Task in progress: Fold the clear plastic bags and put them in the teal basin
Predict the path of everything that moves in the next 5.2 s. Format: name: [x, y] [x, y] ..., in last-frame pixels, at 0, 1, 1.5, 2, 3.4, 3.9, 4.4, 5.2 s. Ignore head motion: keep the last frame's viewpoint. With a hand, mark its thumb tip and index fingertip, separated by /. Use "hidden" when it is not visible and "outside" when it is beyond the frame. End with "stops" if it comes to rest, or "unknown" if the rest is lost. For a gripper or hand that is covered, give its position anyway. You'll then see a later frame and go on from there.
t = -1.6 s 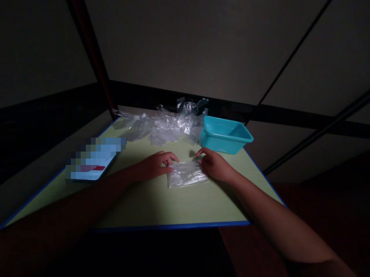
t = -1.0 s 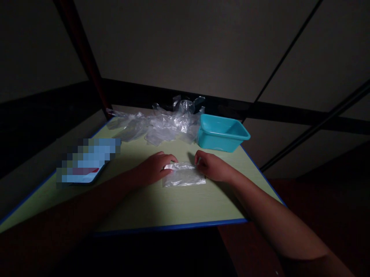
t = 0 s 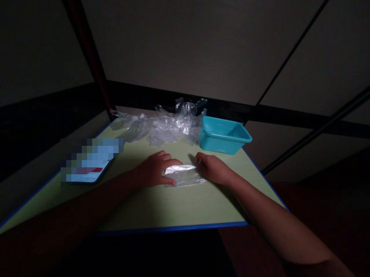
clear plastic bag: [185, 175] [178, 174] [179, 176] [175, 176] [186, 177] [182, 174] [170, 175] [183, 175]
left hand: [176, 185]/[181, 166] [173, 182]/[177, 162] [173, 175]/[176, 154] [172, 190]/[178, 160] [187, 187]/[188, 163] [175, 176]/[177, 162] [167, 174]/[168, 160] [167, 175]/[166, 159]
right hand: [201, 166]/[196, 165] [180, 188]/[179, 163] [184, 176]/[183, 155] [182, 184]/[181, 161] [191, 169]/[192, 153] [191, 170]/[191, 155] [171, 174]/[171, 157] [196, 178]/[198, 162]

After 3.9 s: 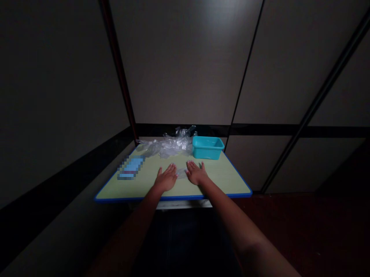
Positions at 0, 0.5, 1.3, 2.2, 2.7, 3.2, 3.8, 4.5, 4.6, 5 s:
clear plastic bag: [182, 174] [174, 174] [182, 174] [177, 172] [178, 173] [183, 175] [180, 178] [182, 178] stops
left hand: [176, 175]/[178, 167] [172, 173]/[172, 166] [171, 174]/[171, 166] [193, 192]/[186, 187] [191, 181]/[183, 182] [161, 144]/[167, 156] [160, 146]/[170, 156] stops
right hand: [187, 170]/[187, 162] [173, 170]/[174, 163] [189, 173]/[191, 165] [168, 174]/[166, 159] [169, 169]/[172, 155] [178, 165]/[174, 166] [170, 176]/[169, 175] [171, 177]/[172, 173] [171, 177]/[171, 173] [173, 176]/[175, 174]

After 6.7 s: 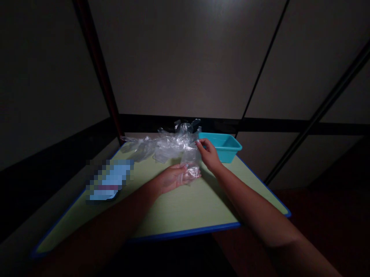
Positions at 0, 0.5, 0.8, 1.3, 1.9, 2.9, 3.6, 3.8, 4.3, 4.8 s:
clear plastic bag: [191, 166] [189, 169] [184, 162] [184, 166] [188, 174] [184, 176] [185, 175] stops
left hand: [190, 168]/[196, 165] [188, 170]/[192, 169] [181, 163]/[183, 165] [177, 170]/[176, 171] [187, 179]/[185, 174] [175, 167]/[173, 169] [173, 153]/[177, 159] [156, 145]/[173, 150] [177, 156]/[179, 160] [184, 174]/[182, 177]
right hand: [196, 143]/[196, 145] [193, 155]/[194, 155] [194, 156]/[195, 156] [194, 166]/[195, 165] [193, 165]/[197, 168] [192, 169]/[190, 170] [189, 160]/[190, 163] [196, 146]/[191, 153] [195, 149]/[192, 155] [196, 164]/[199, 169]

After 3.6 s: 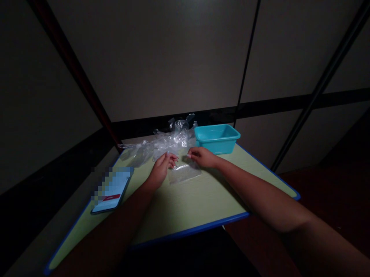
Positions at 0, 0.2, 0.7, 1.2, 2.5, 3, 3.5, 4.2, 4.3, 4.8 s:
left hand: [169, 152]/[175, 158] [151, 147]/[170, 150] [174, 155]/[176, 159] [184, 172]/[182, 175] [185, 172]/[184, 175] [184, 168]/[184, 175] [184, 167]/[184, 173] [184, 168]/[185, 173] [185, 171]/[185, 173] [179, 167]/[181, 165]
right hand: [188, 157]/[189, 160] [192, 142]/[188, 149] [192, 145]/[189, 151] [196, 160]/[200, 165] [191, 163]/[194, 164] [192, 170]/[198, 168] [187, 164]/[194, 167] [195, 167]/[197, 169] [196, 165]/[198, 168] [195, 161]/[199, 165]

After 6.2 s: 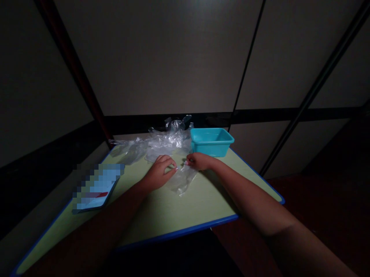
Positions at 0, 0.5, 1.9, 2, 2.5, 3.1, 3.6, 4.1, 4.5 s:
left hand: [175, 168]/[176, 169] [183, 180]/[187, 179] [171, 172]/[170, 172] [173, 171]/[173, 171] [184, 183]/[185, 178] [183, 183]/[184, 181] [182, 183]/[184, 181] [181, 177]/[182, 179] [169, 155]/[167, 166]
right hand: [186, 164]/[188, 165] [185, 163]/[189, 163] [186, 161]/[190, 164] [186, 162]/[190, 164] [187, 162]/[191, 164] [185, 159]/[190, 161] [174, 160]/[184, 164] [177, 157]/[181, 166] [176, 164]/[181, 168]

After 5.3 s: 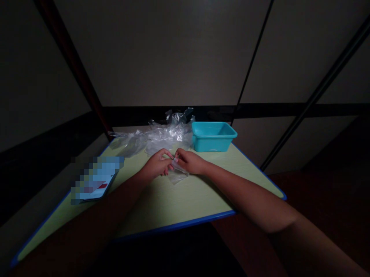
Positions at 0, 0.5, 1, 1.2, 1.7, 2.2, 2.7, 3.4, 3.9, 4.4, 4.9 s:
left hand: [173, 161]/[172, 157] [171, 165]/[171, 160] [171, 162]/[171, 159] [173, 162]/[173, 161] [174, 169]/[174, 164] [172, 170]/[170, 166] [172, 153]/[167, 163] [175, 151]/[173, 169] [173, 147]/[175, 168] [173, 148]/[174, 163] [171, 146]/[174, 162]
right hand: [176, 161]/[175, 160] [174, 162]/[179, 162] [179, 179]/[188, 171] [180, 175]/[186, 173] [176, 180]/[180, 161] [169, 181]/[170, 162] [168, 184]/[164, 171] [168, 191]/[166, 161] [178, 153]/[175, 159] [177, 160]/[177, 170] [173, 165]/[175, 174]

